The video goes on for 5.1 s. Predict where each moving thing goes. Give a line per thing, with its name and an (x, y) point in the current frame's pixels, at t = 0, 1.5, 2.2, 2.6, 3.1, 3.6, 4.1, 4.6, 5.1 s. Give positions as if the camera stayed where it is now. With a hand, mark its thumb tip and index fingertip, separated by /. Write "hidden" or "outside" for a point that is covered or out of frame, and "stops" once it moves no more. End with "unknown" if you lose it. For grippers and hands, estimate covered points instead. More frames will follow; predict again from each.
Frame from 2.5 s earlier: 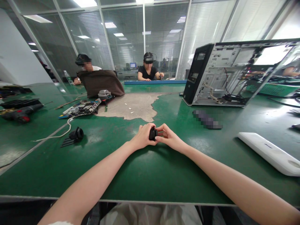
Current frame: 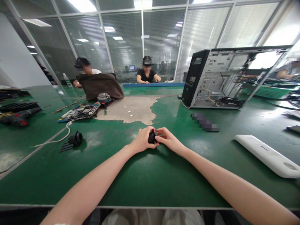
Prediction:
right hand: (155, 137)/(157, 132) (156, 137)/(157, 135) (155, 137)/(156, 133) (156, 139)/(156, 135) (156, 139)/(157, 135) (156, 142)/(157, 136) (156, 140)/(158, 136) (156, 143)/(158, 136) (155, 144)/(157, 135)

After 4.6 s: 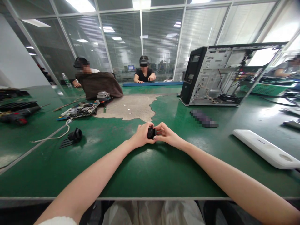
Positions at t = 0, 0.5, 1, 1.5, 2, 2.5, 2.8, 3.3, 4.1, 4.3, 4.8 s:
right hand: (155, 137)/(157, 131) (154, 138)/(156, 130) (154, 136)/(156, 130) (154, 136)/(155, 130) (153, 134)/(154, 129) (155, 134)/(155, 128) (159, 129)/(160, 126) (152, 137)/(154, 131) (154, 133)/(155, 132) stops

